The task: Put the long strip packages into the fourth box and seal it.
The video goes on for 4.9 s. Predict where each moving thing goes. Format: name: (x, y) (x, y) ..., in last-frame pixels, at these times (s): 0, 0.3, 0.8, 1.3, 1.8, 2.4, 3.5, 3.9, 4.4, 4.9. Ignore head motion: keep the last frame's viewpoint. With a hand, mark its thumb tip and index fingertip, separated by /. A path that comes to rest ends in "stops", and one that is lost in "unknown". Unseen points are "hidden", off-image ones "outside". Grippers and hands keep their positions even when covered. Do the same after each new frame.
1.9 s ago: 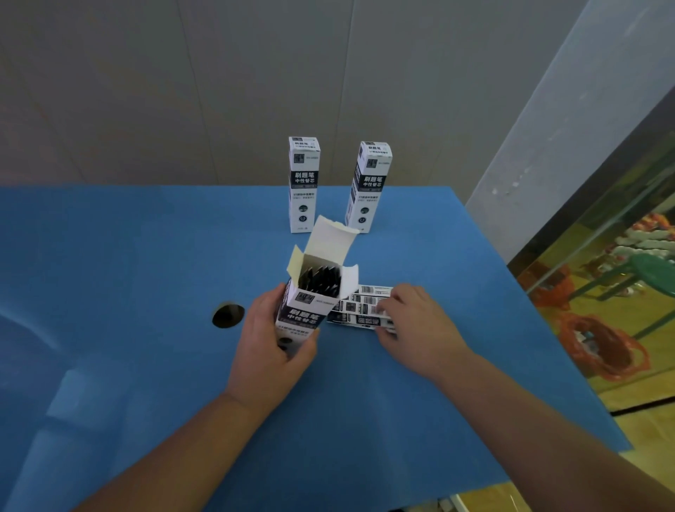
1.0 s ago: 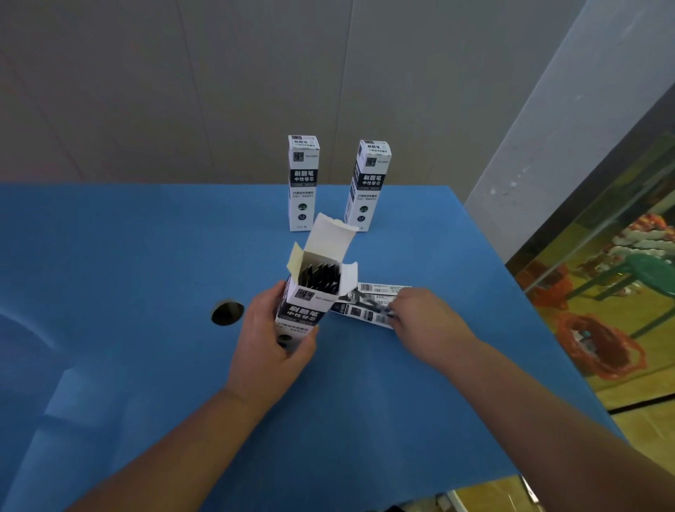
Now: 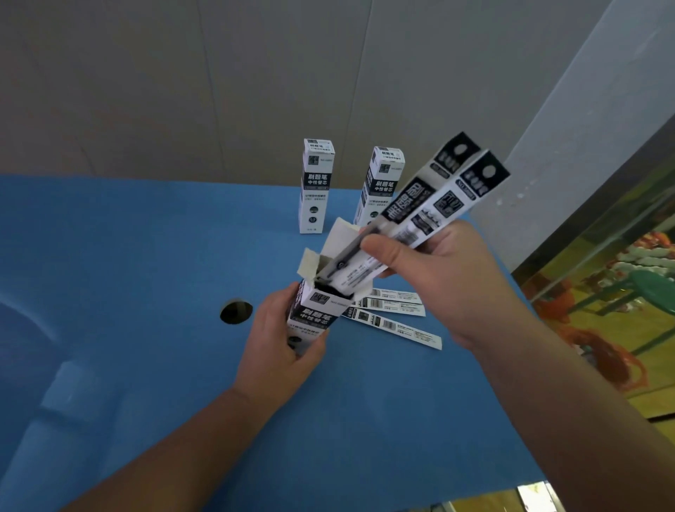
white and black pen refill box: (320, 302) (320, 304) (320, 305) (319, 306) (321, 312) (314, 312) (302, 299) (299, 297) (302, 297) (310, 298)
pair of long strip packages: (413, 214) (403, 222) (361, 257) (339, 278) hidden hidden hidden hidden hidden hidden
bunch of three long strip packages: (386, 310) (386, 310) (386, 310) (386, 310) (386, 310) (386, 310) (386, 310) (395, 292) (391, 295) (432, 238)
left hand: (322, 334)/(303, 286) (322, 335)/(305, 285) (321, 335)/(306, 286) (321, 335)/(306, 289) (336, 335)/(311, 300) (323, 333)/(302, 297) (313, 325)/(289, 293) (311, 325)/(292, 291) (312, 326)/(289, 291) (314, 329)/(292, 285)
right hand: (370, 240)/(361, 238) (362, 247)/(353, 237) (334, 286)/(327, 274) (338, 287)/(331, 284) (311, 358)/(331, 341) (326, 326)/(338, 309) (380, 324)/(380, 286) (399, 308)/(396, 310) (414, 314)/(399, 303) (402, 272)/(403, 272)

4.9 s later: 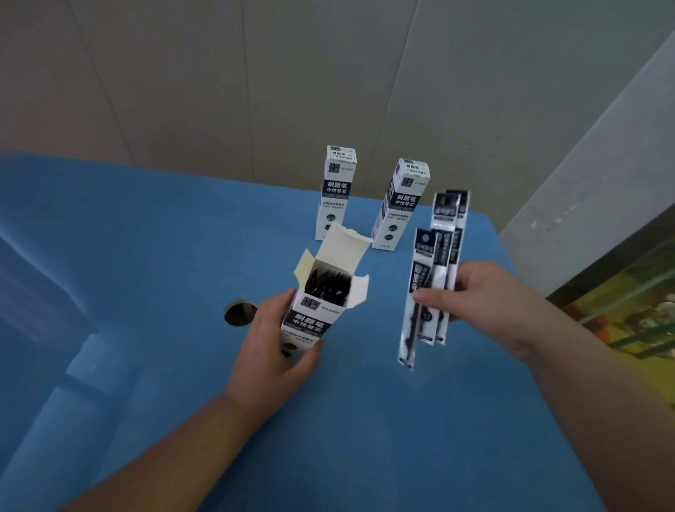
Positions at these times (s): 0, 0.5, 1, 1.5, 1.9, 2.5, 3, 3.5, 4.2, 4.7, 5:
white and black pen refill box: (314, 309) (320, 315) (323, 319) (320, 317) (317, 314) (323, 319) (324, 321) (325, 323) (321, 320) (322, 326) (355, 326)
bunch of three long strip packages: (433, 274) (477, 216) (407, 219) (382, 209) (368, 227) (357, 273) (343, 280) (333, 305) hidden hidden hidden
left hand: (314, 342)/(297, 294) (318, 347)/(304, 296) (321, 350)/(309, 296) (321, 351)/(306, 296) (321, 347)/(305, 295) (322, 352)/(310, 298) (323, 353)/(310, 298) (323, 355)/(312, 299) (328, 354)/(304, 295) (343, 366)/(323, 310) (360, 337)/(346, 275)
right hand: (412, 295)/(413, 296) (430, 223)/(429, 221) (368, 240)/(363, 235) (342, 240)/(347, 241) (328, 257)/(337, 269) (324, 290)/(341, 282) (337, 272)/(349, 264) (346, 280)/(351, 307) (337, 270)/(340, 272) (336, 337)/(351, 296) (378, 310)/(375, 278)

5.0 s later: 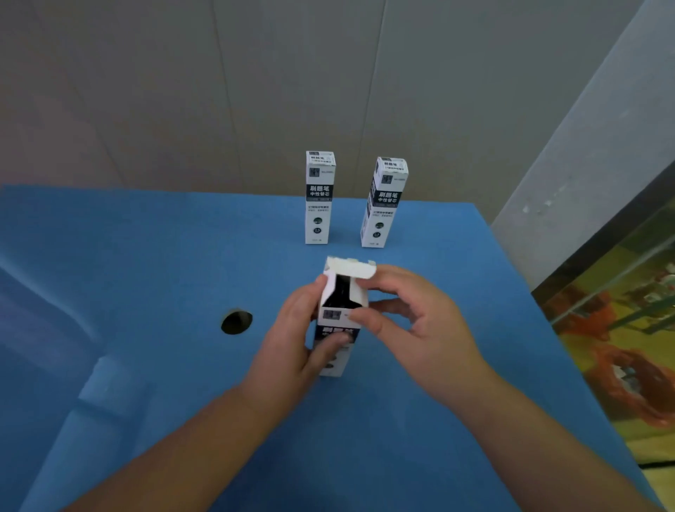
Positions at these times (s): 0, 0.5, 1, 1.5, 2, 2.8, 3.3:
white and black pen refill box: (339, 322) (375, 312) (375, 312) (374, 311) (371, 312) (360, 312) (415, 256)
left hand: (346, 333)/(327, 275) (383, 315)/(373, 271) (376, 321)/(374, 271) (375, 323)/(371, 271) (373, 315)/(360, 268) (382, 340)/(363, 294) (430, 288)/(415, 258)
right hand: (358, 305)/(353, 274) (408, 277)/(397, 284) (404, 277)/(392, 269) (398, 284)/(385, 276) (397, 280)/(382, 278) (387, 315)/(381, 279) (509, 323)/(516, 296)

